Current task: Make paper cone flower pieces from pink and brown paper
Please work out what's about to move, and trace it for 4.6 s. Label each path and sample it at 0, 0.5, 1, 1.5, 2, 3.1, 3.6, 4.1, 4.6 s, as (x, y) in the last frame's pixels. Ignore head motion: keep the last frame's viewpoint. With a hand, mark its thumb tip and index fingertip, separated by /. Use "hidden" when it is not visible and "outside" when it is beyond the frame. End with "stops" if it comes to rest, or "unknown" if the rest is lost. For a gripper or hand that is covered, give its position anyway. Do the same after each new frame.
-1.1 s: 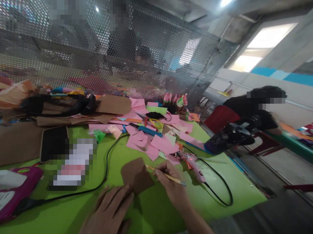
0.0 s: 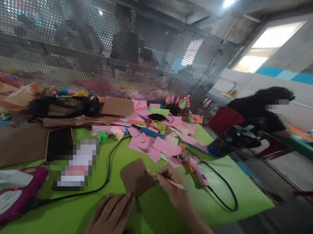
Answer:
yellow pencil with blue end: (168, 181) (155, 194) (162, 188) (166, 191) (156, 199) (159, 204) (165, 199) (175, 191) (179, 181)
left hand: (123, 216)/(133, 201) (130, 226)/(131, 207) (128, 224)/(133, 203) (126, 225)/(133, 206) (122, 226)/(131, 206) (119, 227)/(133, 206) (122, 226)/(133, 206) (119, 226)/(132, 207) (119, 217)/(130, 203)
right hand: (157, 175)/(158, 180) (144, 193)/(145, 195) (151, 185)/(152, 189) (155, 187)/(155, 190) (146, 199)/(147, 201) (148, 202)/(149, 205) (155, 197)/(155, 200) (165, 186)/(166, 191) (167, 174)/(165, 174)

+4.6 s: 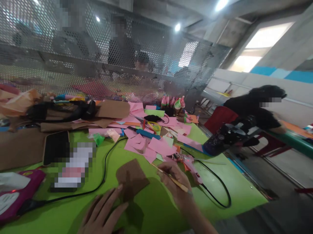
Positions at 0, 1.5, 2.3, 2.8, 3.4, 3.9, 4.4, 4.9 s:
small brown paper square: (132, 177) (141, 139) (130, 140) (140, 153) (143, 142) (135, 141) (138, 144) (141, 147)
left hand: (115, 215)/(125, 201) (127, 131)/(125, 137) (131, 139)/(134, 138) (137, 145)/(137, 142) (135, 141)/(134, 138) (134, 143)/(132, 144) (135, 148)/(137, 146) (143, 150)/(144, 153)
right hand: (159, 172)/(158, 171) (153, 137)/(149, 139) (147, 142)/(147, 141) (148, 147)/(142, 143) (150, 140)/(152, 140) (151, 143)/(145, 135) (142, 151)/(140, 151) (144, 147)/(145, 147)

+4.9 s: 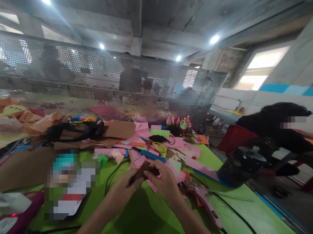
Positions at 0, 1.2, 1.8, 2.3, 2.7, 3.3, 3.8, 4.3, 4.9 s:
small brown paper square: (142, 172) (145, 170) (146, 170) (146, 170) (147, 170) (147, 171) (142, 167) (144, 167) (150, 169)
left hand: (143, 175)/(146, 180) (141, 170)/(141, 169) (139, 168)/(140, 167) (140, 168)/(143, 171) (139, 169)/(142, 175) (141, 175)/(143, 180) (141, 173)/(144, 177) (141, 171)/(138, 182) (141, 173)/(141, 180)
right hand: (146, 172)/(147, 172) (151, 163)/(153, 166) (152, 163)/(153, 166) (153, 163)/(153, 166) (153, 162)/(154, 165) (153, 164)/(153, 167) (148, 167)/(148, 162) (148, 168)/(148, 168) (151, 164)/(153, 168)

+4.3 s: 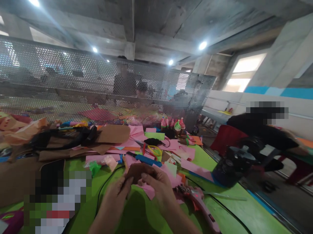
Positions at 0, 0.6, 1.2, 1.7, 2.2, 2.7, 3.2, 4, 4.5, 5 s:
small brown paper square: (139, 173) (145, 175) (144, 174) (140, 181) (142, 173) (138, 172) (123, 166) (122, 164) (123, 166) (127, 168)
scissors with red and yellow handles: (151, 151) (151, 151) (151, 151) (151, 151) (151, 151) (151, 151) (150, 150) (155, 142) (172, 156) (173, 194)
left hand: (135, 178)/(132, 189) (135, 180)/(135, 187) (134, 178)/(134, 184) (138, 185)/(140, 188) (138, 180)/(134, 187) (138, 180)/(136, 185) (125, 169)/(124, 174) (123, 169)/(122, 173) (124, 170)/(123, 175) (128, 173)/(125, 179)
right hand: (142, 174)/(142, 174) (145, 169)/(148, 173) (147, 167)/(149, 171) (141, 174)/(145, 177) (137, 179)/(139, 175) (143, 171)/(151, 178) (153, 148)/(153, 148) (160, 146)/(153, 138) (170, 160)/(165, 154) (159, 199)/(158, 186)

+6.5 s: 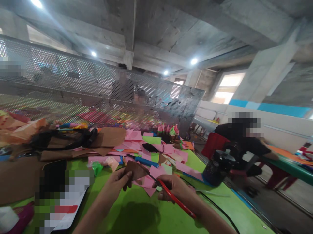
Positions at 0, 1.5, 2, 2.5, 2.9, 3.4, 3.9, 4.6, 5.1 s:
small brown paper square: (136, 171) (138, 175) (140, 179) (141, 179) (140, 180) (135, 171) (136, 171) (136, 170) (134, 170)
scissors with red and yellow handles: (164, 187) (162, 187) (162, 188) (161, 188) (162, 186) (150, 153) (153, 152) stops
left hand: (135, 172)/(132, 180) (136, 175)/(133, 182) (140, 179)/(135, 187) (140, 179)/(136, 186) (139, 179)/(134, 187) (134, 171)/(133, 178) unknown
right hand: (155, 198)/(155, 191) (154, 196)/(158, 191) (156, 201)/(157, 190) (153, 199)/(158, 193) (155, 193)/(156, 189) (151, 157)/(148, 150) (142, 158)/(140, 160) (143, 170)/(139, 161) (142, 170)/(145, 161)

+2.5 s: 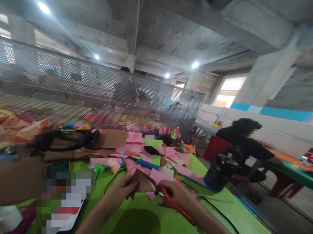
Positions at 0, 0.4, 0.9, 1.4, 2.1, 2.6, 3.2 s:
small brown paper square: (142, 182) (141, 183) (137, 174) (137, 173) (138, 173) (135, 173) (134, 174)
scissors with red and yellow handles: (163, 191) (163, 189) (151, 156) (155, 155) stops
left hand: (141, 182)/(138, 189) (141, 182)/(136, 190) (136, 173)/(135, 180) unknown
right hand: (154, 203)/(159, 196) (156, 197)/(158, 193) (152, 159)/(149, 153) (144, 161)/(141, 163) (145, 172)/(141, 164) (144, 173)/(147, 164) unknown

